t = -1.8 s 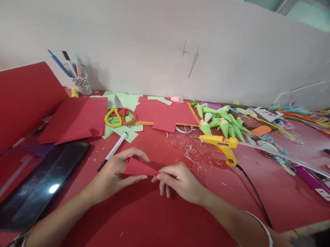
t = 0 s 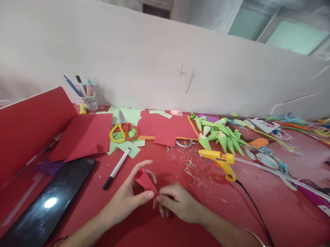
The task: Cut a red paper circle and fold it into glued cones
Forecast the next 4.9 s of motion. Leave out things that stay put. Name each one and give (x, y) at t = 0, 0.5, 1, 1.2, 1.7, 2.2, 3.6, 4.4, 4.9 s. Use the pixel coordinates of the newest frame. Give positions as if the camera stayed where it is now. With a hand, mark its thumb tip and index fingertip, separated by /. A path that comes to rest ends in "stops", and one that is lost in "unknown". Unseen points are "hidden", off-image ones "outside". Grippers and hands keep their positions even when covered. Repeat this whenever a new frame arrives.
red paper cone: (146, 182) (144, 179) (141, 176) (140, 176) (100, 162) stops
small red paper square: (165, 135) (165, 135) (165, 135) (165, 135) (165, 135) (165, 135) (164, 139) (166, 194) (147, 182)
left hand: (153, 190)/(152, 162) (155, 185)/(154, 175) (151, 180)/(150, 173) (147, 180)/(147, 173) (107, 160)/(103, 156) (99, 165)/(105, 152) (119, 192)/(127, 169) (146, 192)/(153, 174) (137, 179)/(145, 178)
right hand: (156, 198)/(153, 212) (150, 202)/(152, 214) (153, 196)/(155, 211) (152, 196)/(153, 210) (151, 195)/(148, 205) (157, 141)/(158, 135) (163, 141)/(165, 139) (164, 187)/(168, 188) (166, 117)/(167, 113)

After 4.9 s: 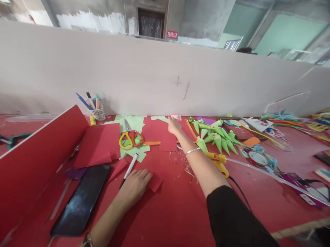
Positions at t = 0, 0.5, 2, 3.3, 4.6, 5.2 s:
small red paper square: (154, 182) (156, 184) (156, 184) (159, 183) (162, 192) (164, 204)
small plastic bag of pink clay: (176, 117) hidden (161, 166) hidden (91, 175) (91, 175)
left hand: (146, 180)/(152, 178) (145, 185)/(153, 179) (165, 174)/(163, 194) unknown

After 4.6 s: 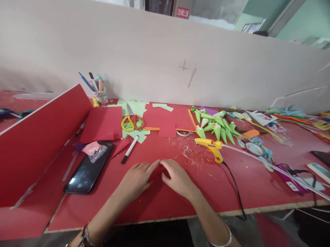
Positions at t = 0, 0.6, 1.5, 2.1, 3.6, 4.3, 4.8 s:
small red paper square: (159, 171) (160, 179) (163, 174) (164, 174) (165, 180) (164, 175) (164, 175)
left hand: (148, 179)/(159, 163) (148, 179)/(156, 174) (156, 176)/(151, 182) (155, 176)/(151, 181) (159, 189)/(161, 187) (155, 180)/(153, 185) (155, 178)/(153, 185)
right hand: (164, 172)/(157, 165) (168, 181)/(162, 181) (173, 179)/(171, 180) (173, 178)/(174, 183) (175, 184)/(171, 184) (176, 181)/(174, 182) (173, 178)/(175, 181)

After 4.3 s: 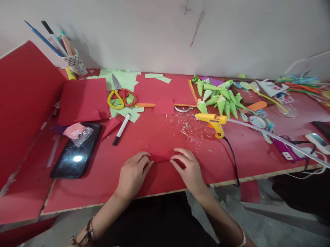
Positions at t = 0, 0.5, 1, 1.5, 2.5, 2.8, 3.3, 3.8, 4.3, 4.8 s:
left hand: (151, 160)/(149, 165) (150, 158)/(149, 164) (150, 159)/(149, 165) (151, 159)/(149, 164) (115, 146)/(95, 127) (165, 179)/(165, 157) (156, 158)/(156, 145) (156, 159)/(153, 143) (155, 160)/(152, 148) (154, 160)/(153, 152)
right hand: (174, 160)/(171, 161) (170, 157)/(172, 159) (173, 157)/(173, 159) (172, 164)/(163, 157) (169, 166)/(159, 159) (169, 163)/(160, 161) (164, 159)/(162, 156) (164, 155)/(164, 158) (166, 156)/(168, 158) (171, 156)/(171, 158)

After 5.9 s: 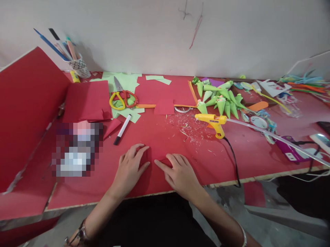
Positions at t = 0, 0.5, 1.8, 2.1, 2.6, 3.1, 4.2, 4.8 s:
small red paper square: (158, 154) (159, 154) (164, 149) (165, 149) (166, 152) (162, 162) (163, 155) (163, 155)
left hand: (146, 160)/(148, 148) (145, 160)/(147, 148) (154, 165)/(162, 154) (154, 162)/(162, 154) (160, 160)/(162, 147) (158, 167)/(160, 161) (156, 159)/(152, 163) (156, 158)/(153, 163)
right hand: (167, 170)/(156, 161) (177, 165)/(168, 158) (177, 154)/(165, 149) (176, 152)/(168, 153) (178, 146)/(170, 147) (168, 162)/(164, 162) (170, 158)/(173, 159) (173, 156)/(174, 159)

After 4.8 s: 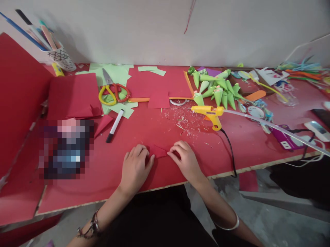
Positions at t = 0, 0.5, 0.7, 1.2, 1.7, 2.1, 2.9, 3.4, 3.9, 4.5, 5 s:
left hand: (152, 155)/(149, 159) (160, 156)/(154, 156) (160, 156)/(155, 155) (160, 155)/(155, 155) (156, 155)/(150, 157) (152, 156)/(146, 160) (148, 158)/(146, 157) (148, 157)/(146, 157) (150, 166)/(159, 158) (147, 160)/(155, 153) (148, 161)/(156, 152)
right hand: (170, 152)/(170, 154) (171, 152)/(171, 155) (173, 153)/(171, 153) (168, 154)/(168, 153) (165, 153)/(167, 154) (164, 152)/(167, 154) (162, 154)/(168, 152) (180, 150)/(174, 149) (166, 161)/(159, 151) (165, 164)/(154, 146) (162, 153)/(155, 153)

